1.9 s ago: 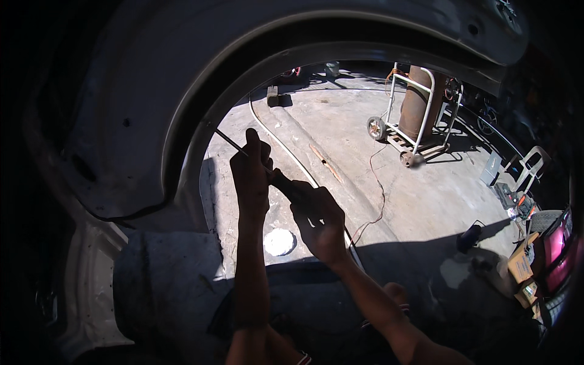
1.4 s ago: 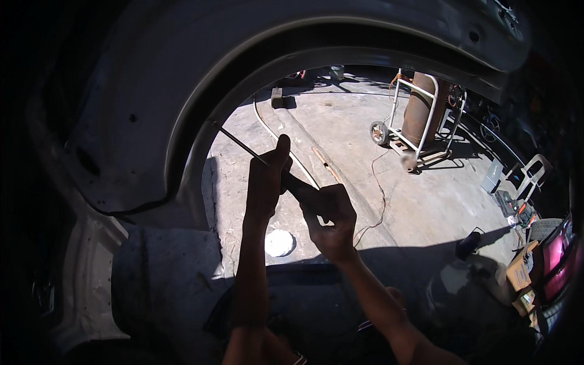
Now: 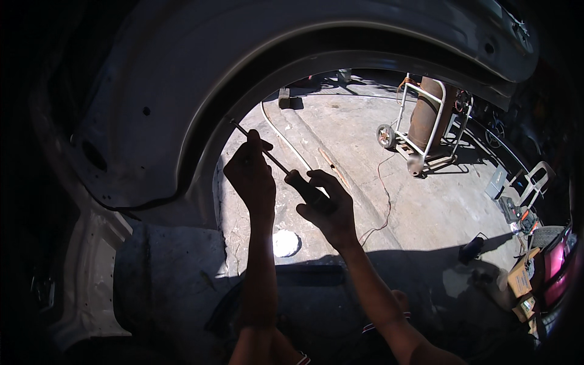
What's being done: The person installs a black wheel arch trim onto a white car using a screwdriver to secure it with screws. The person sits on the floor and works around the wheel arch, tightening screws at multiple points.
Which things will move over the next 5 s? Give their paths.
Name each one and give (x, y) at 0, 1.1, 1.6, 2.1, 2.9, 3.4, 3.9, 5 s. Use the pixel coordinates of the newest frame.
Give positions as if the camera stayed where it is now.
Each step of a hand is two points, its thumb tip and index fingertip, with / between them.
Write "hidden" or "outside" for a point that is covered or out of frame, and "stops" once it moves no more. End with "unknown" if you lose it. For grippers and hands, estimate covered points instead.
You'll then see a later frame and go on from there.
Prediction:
long screwdriver with black handle: (284, 170) (321, 170) (343, 148) (340, 148) (340, 146) (340, 141) (327, 140) (329, 140)
left hand: (254, 134)/(269, 147) (224, 130)/(230, 132) (237, 136)/(242, 147) (247, 139)/(257, 141) (288, 132)/(299, 141) (346, 144)/(347, 141) (328, 141)/(329, 139) (330, 136)/(333, 136)
right hand: (303, 203)/(307, 179) (331, 205)/(338, 178) (342, 180)/(348, 154) (339, 178)/(344, 153) (330, 179)/(338, 150) (366, 178)/(342, 158) (315, 208)/(337, 171) (336, 226)/(332, 184)

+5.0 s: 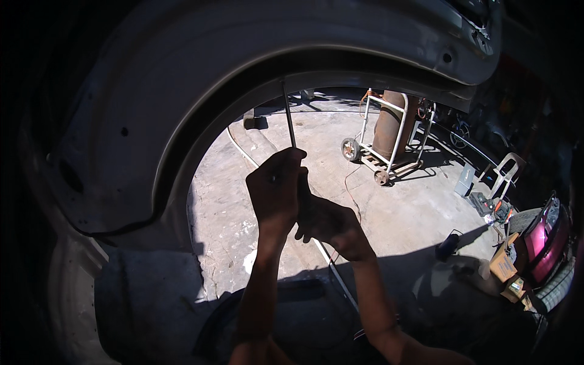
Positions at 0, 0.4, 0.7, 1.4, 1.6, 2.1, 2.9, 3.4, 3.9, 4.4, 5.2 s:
long screwdriver with black handle: (296, 158) (301, 156) (301, 155) (278, 158) (309, 155) (287, 155) (297, 156) (293, 158) (294, 158) (296, 162) (300, 160)
small metal screw: (284, 82) (286, 82) (286, 82) (264, 84) (296, 81) (268, 86) (279, 84) (277, 84) (278, 85) (277, 85) (283, 82)
left hand: (297, 154)/(299, 153) (299, 153)/(304, 151) (301, 151)/(305, 148) (276, 154)/(283, 150) (307, 147)/(312, 145) (293, 151)/(296, 153) (323, 186)/(314, 205) (316, 185)/(306, 196) (311, 179)/(309, 193) (312, 177)/(303, 174) (318, 176)/(316, 178)
right hand: (310, 239)/(302, 200) (309, 238)/(309, 195) (310, 234)/(308, 190) (290, 198)/(292, 162) (315, 133)/(301, 119) (281, 129)/(271, 121) (293, 125)/(281, 122) (283, 126)/(278, 123) (285, 139)/(283, 131) (282, 147)/(282, 138) (294, 147)/(290, 140)

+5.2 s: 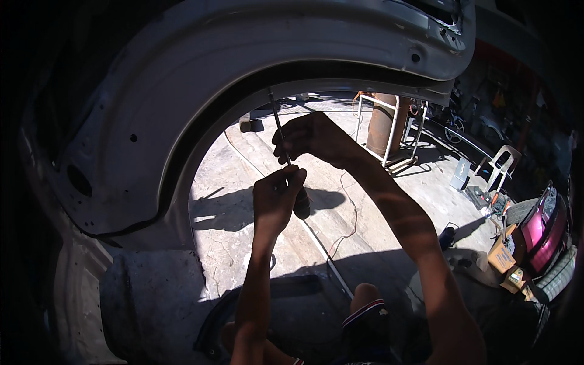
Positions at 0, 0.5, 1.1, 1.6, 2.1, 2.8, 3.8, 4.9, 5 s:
long screwdriver with black handle: (288, 159) (287, 163) (286, 162) (293, 166) (280, 180) (250, 317) (257, 269) (226, 255) (227, 255)
left hand: (305, 173)/(304, 174) (305, 177)/(302, 178) (300, 171)/(299, 177) (309, 176)/(310, 187) (296, 190)/(296, 196) (258, 318)/(264, 320) (264, 275)/(275, 271) (193, 242)/(201, 238) (193, 243)/(201, 239)
right hand: (282, 147)/(278, 141) (281, 148)/(276, 141) (270, 145)/(274, 140) (278, 87)/(265, 103) (265, 109)/(257, 100) (255, 108)/(260, 105) (284, 285)/(276, 273) (245, 267)/(237, 252) (246, 268)/(239, 252)

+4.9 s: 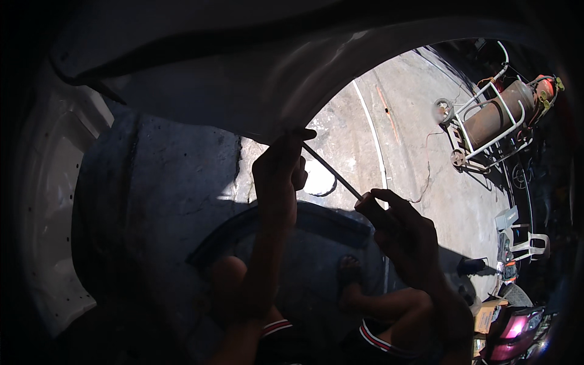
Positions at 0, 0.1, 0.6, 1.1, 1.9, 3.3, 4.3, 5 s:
left hand: (294, 136)/(311, 135) (294, 138)/(309, 136) (288, 137)/(305, 136) (288, 136)/(299, 138) (310, 150)/(327, 158) (329, 153)/(349, 169) (322, 156)/(349, 170) (314, 150)/(343, 162)
right hand: (380, 235)/(376, 198) (379, 235)/(376, 199) (374, 233)/(371, 194) (374, 233)/(364, 200) (385, 222)/(366, 197) (366, 234)/(370, 193) (379, 244)/(382, 203) (378, 243)/(378, 203)

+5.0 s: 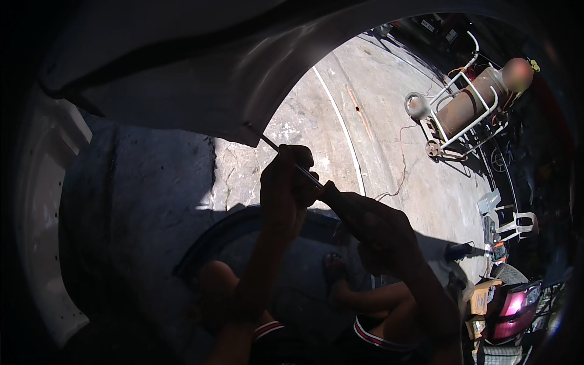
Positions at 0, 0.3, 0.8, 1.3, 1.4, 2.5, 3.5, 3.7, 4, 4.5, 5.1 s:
long screwdriver with black handle: (318, 184) (319, 186) (314, 186) (312, 192) (315, 188) (318, 188) (321, 186) (313, 191) (323, 193) (343, 216) (294, 266)
left hand: (277, 147)/(308, 157) (276, 147)/(306, 157) (278, 145)/(306, 154) (273, 146)/(300, 154) (275, 146)/(301, 155) (271, 144)/(296, 152) (327, 174)/(326, 192) (343, 181)/(339, 178) (260, 152)/(290, 150) (257, 143)/(267, 145) (254, 241)/(259, 240)
right hand: (350, 231)/(346, 192) (345, 230)/(350, 186) (346, 233)/(346, 188) (343, 236)/(344, 192) (348, 237)/(344, 194) (345, 247)/(346, 203) (351, 232)/(345, 203) (341, 234)/(351, 189) (339, 237)/(348, 199) (367, 239)/(366, 221) (306, 262)/(302, 250)

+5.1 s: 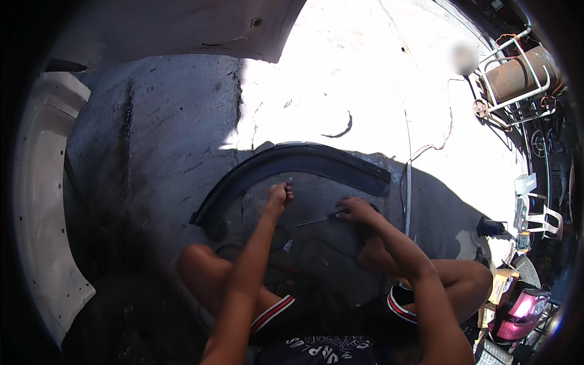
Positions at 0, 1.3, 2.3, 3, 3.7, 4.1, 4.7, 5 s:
curved black wheel arch trim: (294, 158) (276, 161) (279, 160) (293, 157) (439, 109) hidden hidden hidden
left hand: (285, 183)/(291, 182) (265, 209)/(267, 202) (282, 190)/(280, 186) (241, 183)/(227, 171) (269, 150)/(255, 139) (418, 97)/(393, 66) (257, 105)/(252, 85) (248, 101)/(276, 86)
right hand: (341, 212)/(338, 197) (354, 168)/(356, 151) (297, 192)/(292, 179) (323, 192)/(322, 193) (420, 178)/(416, 167) unknown

